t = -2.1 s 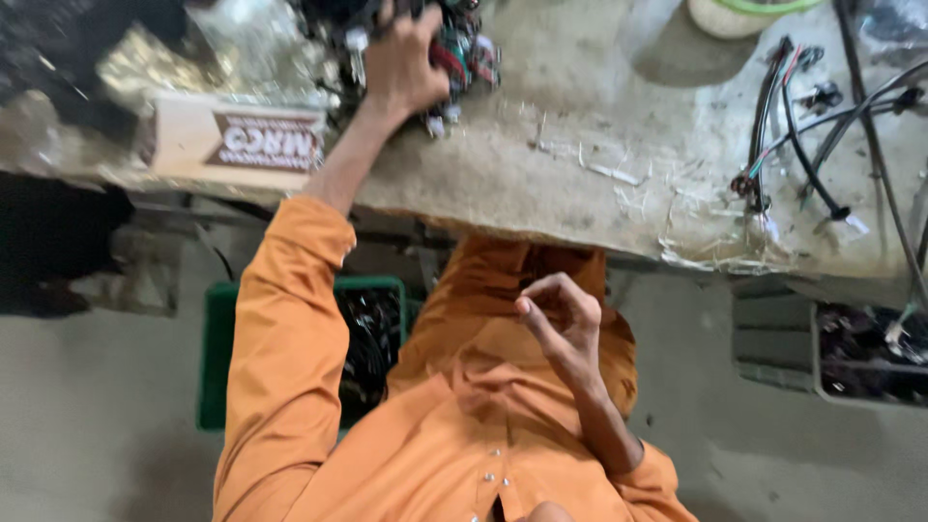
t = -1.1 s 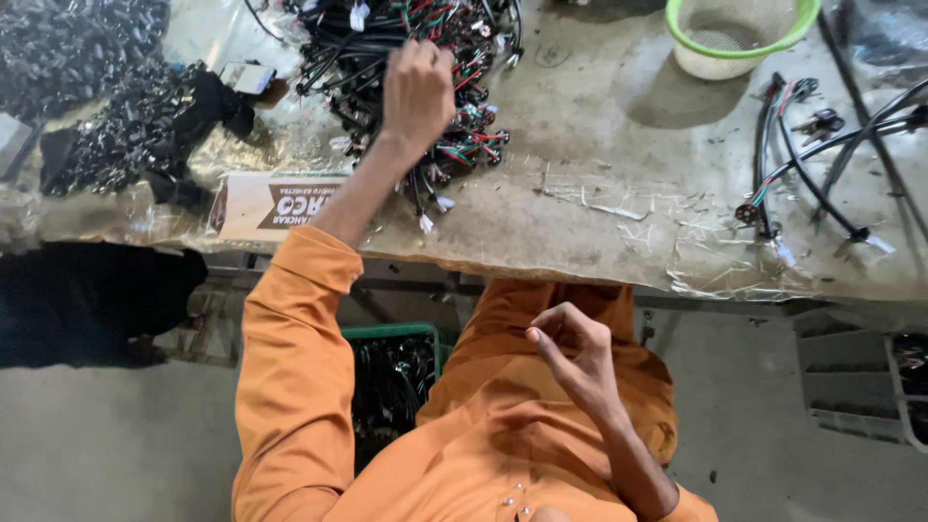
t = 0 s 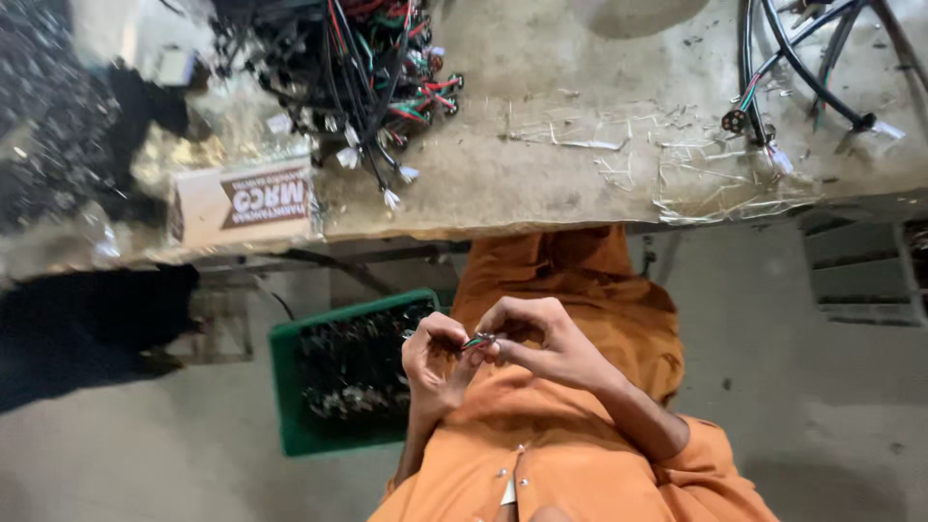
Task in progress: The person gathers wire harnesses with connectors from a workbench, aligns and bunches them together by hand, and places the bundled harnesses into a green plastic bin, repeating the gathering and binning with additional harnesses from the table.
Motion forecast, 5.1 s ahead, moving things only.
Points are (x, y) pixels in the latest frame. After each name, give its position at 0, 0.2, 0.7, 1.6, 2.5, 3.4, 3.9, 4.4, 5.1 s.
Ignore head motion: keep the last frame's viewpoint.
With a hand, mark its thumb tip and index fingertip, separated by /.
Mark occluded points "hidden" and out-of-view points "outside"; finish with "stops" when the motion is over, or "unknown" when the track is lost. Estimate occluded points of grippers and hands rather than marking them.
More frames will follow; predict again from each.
bunch of black wire harnesses: (471, 344) (485, 353) (491, 341) hidden (480, 336) (443, 358) (426, 318) (419, 296) (370, 316)
left hand: (479, 346)/(462, 338) (483, 347)/(470, 347) (491, 339)/(486, 333) unknown
right hand: (488, 348)/(481, 336) (500, 374)/(501, 355) (511, 331)/(529, 325) (538, 282)/(545, 269) (487, 332)/(483, 322) (480, 280)/(456, 241) unknown

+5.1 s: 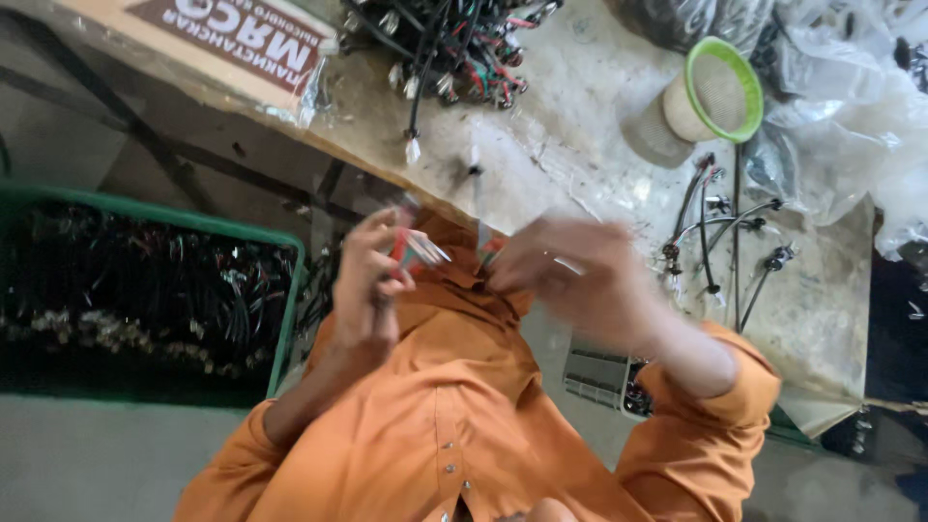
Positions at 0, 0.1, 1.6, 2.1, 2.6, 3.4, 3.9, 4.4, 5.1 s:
bunch of black wire harnesses: (394, 268) (440, 289) (313, 248) (409, 269) (326, 290) (291, 252) (416, 304) (418, 308) (434, 320)
black wire harness with white plug: hidden hidden (460, 33) (435, 316) (378, 342) (360, 283) hidden hidden hidden
left hand: (395, 276)/(402, 278) (440, 291)/(444, 294) (305, 253)/(327, 274) (403, 277)/(399, 284) (335, 277)/(332, 285) (317, 252)/(323, 267) (388, 307)/(378, 314) (400, 308)/(399, 307) (414, 319)/(412, 324)
right hand: (530, 266)/(522, 260) (469, 332)/(471, 318) (546, 43)/(554, 29) (501, 359)/(486, 359) (461, 388)/(462, 376) (433, 317)/(438, 304) (510, 306)/(486, 308) (480, 324)/(481, 324) (494, 313)/(501, 308)

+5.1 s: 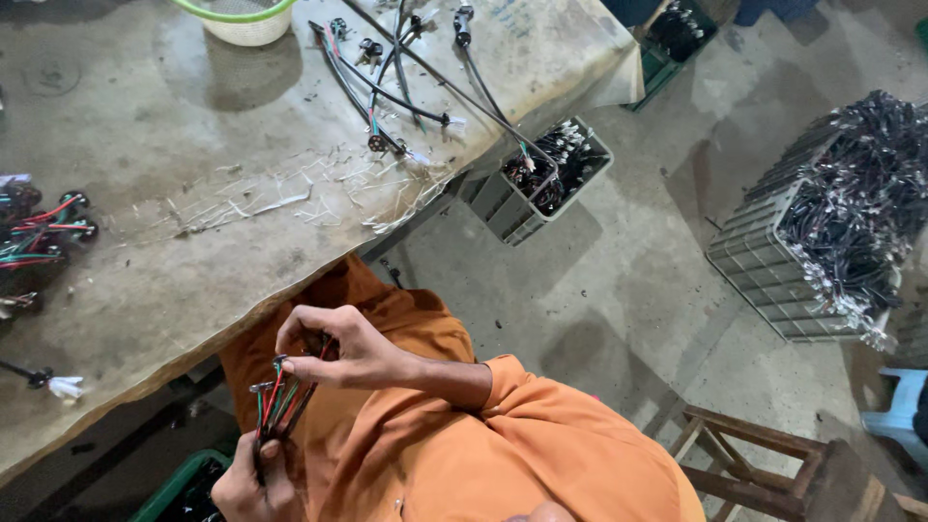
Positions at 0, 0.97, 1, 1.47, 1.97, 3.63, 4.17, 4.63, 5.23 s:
bunch of black wire harnesses: (270, 423) (282, 427) (282, 425) (286, 425) (288, 425) (158, 500) (199, 460) (154, 486) (151, 478)
left hand: (269, 432)/(280, 430) (285, 436)/(280, 438) (286, 437)/(282, 438) (290, 430)/(286, 431) (293, 428)/(287, 421) (166, 501)/(144, 496) (212, 468)/(217, 460) (156, 494)/(182, 481) (173, 480)/(201, 475)
right hand: (288, 370)/(292, 355) (280, 429)/(278, 404) (282, 429)/(277, 404) (288, 453)/(291, 423) (283, 419)/(287, 409) (65, 180)/(78, 152) (282, 433)/(269, 416) (246, 399)/(203, 411) (174, 383)/(160, 377)

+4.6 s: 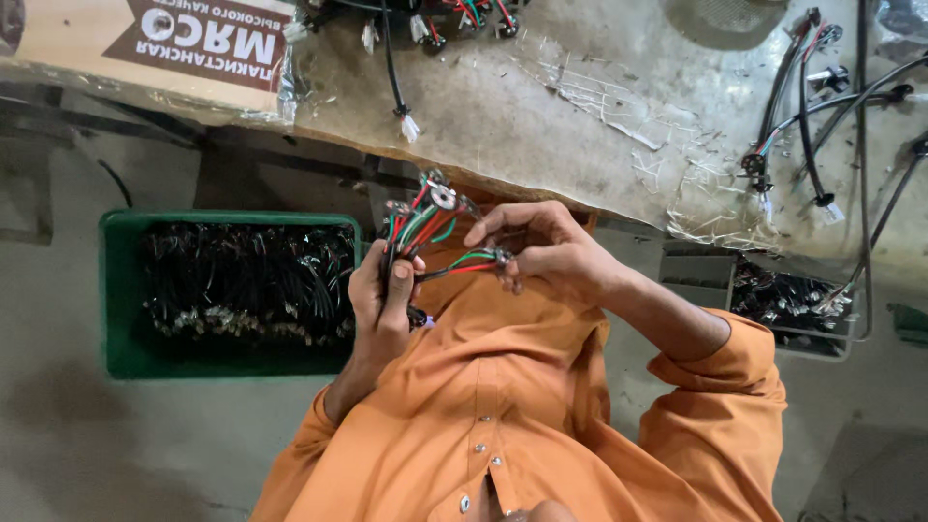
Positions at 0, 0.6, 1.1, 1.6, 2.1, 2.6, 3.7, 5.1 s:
bunch of black wire harnesses: (405, 254) (410, 248) (343, 252) (391, 203) (371, 176) (387, 181) (389, 210) (399, 225)
black wire harness with white plug: hidden hidden hidden (376, 109) (437, 141) (466, 100) (501, 105) hidden
curved black wire harness: hidden hidden hidden (498, 179) (548, 229) (548, 135) (517, 134) (529, 135)
left hand: (405, 261)/(414, 266) (409, 259)/(417, 272) (332, 258)/(359, 271) (373, 174)/(391, 189) (365, 155)/(383, 174) (381, 168)/(396, 189) (395, 224)/(405, 233) (397, 242)/(412, 250)
right hand: (515, 270)/(481, 246) (492, 212)/(492, 201) outside (484, 236)/(506, 242) (574, 282)/(588, 306) (570, 172)/(585, 174) (591, 140)/(599, 140) (634, 89)/(637, 83)

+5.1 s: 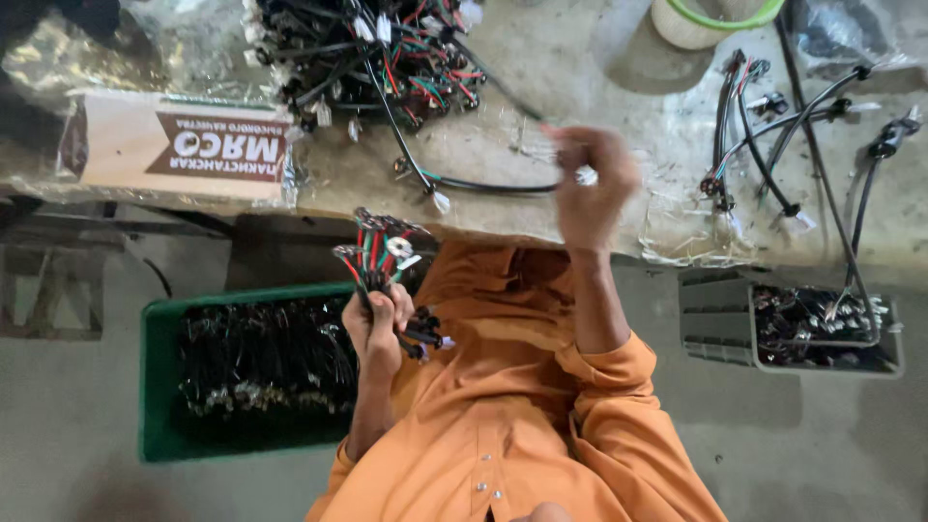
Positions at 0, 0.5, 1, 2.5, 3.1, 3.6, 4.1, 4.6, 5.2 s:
bunch of black wire harnesses: (383, 283) (431, 328) (351, 296) (367, 295) (415, 297) (442, 303) (441, 303) (453, 296) (403, 288)
left hand: (381, 298)/(399, 305) (427, 345)/(430, 323) (348, 307)/(368, 301) (357, 269)/(382, 294) (436, 324)/(421, 314) (434, 324)/(414, 308) (425, 332)/(418, 321) (430, 332)/(419, 318) (406, 311)/(389, 298)
right hand: (569, 139)/(570, 134) (502, 411)/(492, 392) (456, 337)/(464, 306) (572, 235)/(578, 232) (463, 312)/(465, 266) (491, 308)/(493, 285) (466, 308)/(473, 268) (481, 292)/(485, 260) (483, 314)/(485, 308)

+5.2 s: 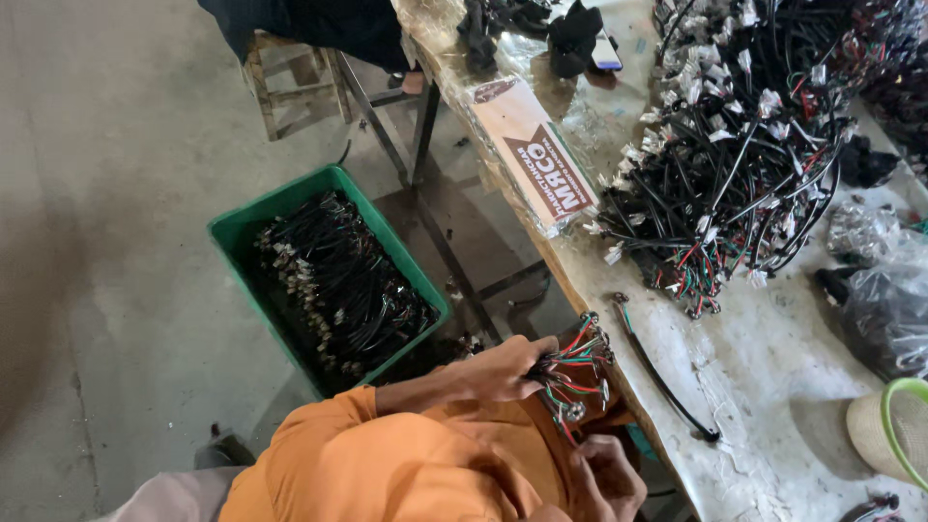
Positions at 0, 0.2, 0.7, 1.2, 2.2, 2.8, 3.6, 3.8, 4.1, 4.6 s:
bunch of black wire harnesses: (563, 371) (563, 389) (559, 420) (563, 433) (547, 384) (556, 384) (498, 306) (497, 306) (499, 318) (505, 413)
black wire harness with white plug: hidden hidden hidden hidden hidden hidden (712, 277) (716, 290) (713, 325) (567, 457)
left hand: (545, 385)/(547, 365) (551, 393)/(552, 380) (551, 433)/(542, 404) (536, 433)/(536, 415) (552, 402)/(556, 404) (538, 392)/(558, 384) (519, 325)/(497, 327) (521, 318)/(492, 317) (521, 328)/(501, 325) (528, 401)/(533, 400)
right hand: (576, 449)/(584, 447) (587, 443)/(596, 447) (574, 471)/(612, 445) (603, 474)/(628, 470) (567, 456)/(599, 431) (569, 458)/(583, 457) (721, 325)/(725, 317) (741, 363)/(747, 356) (738, 410)/(730, 406) (612, 482)/(600, 466)

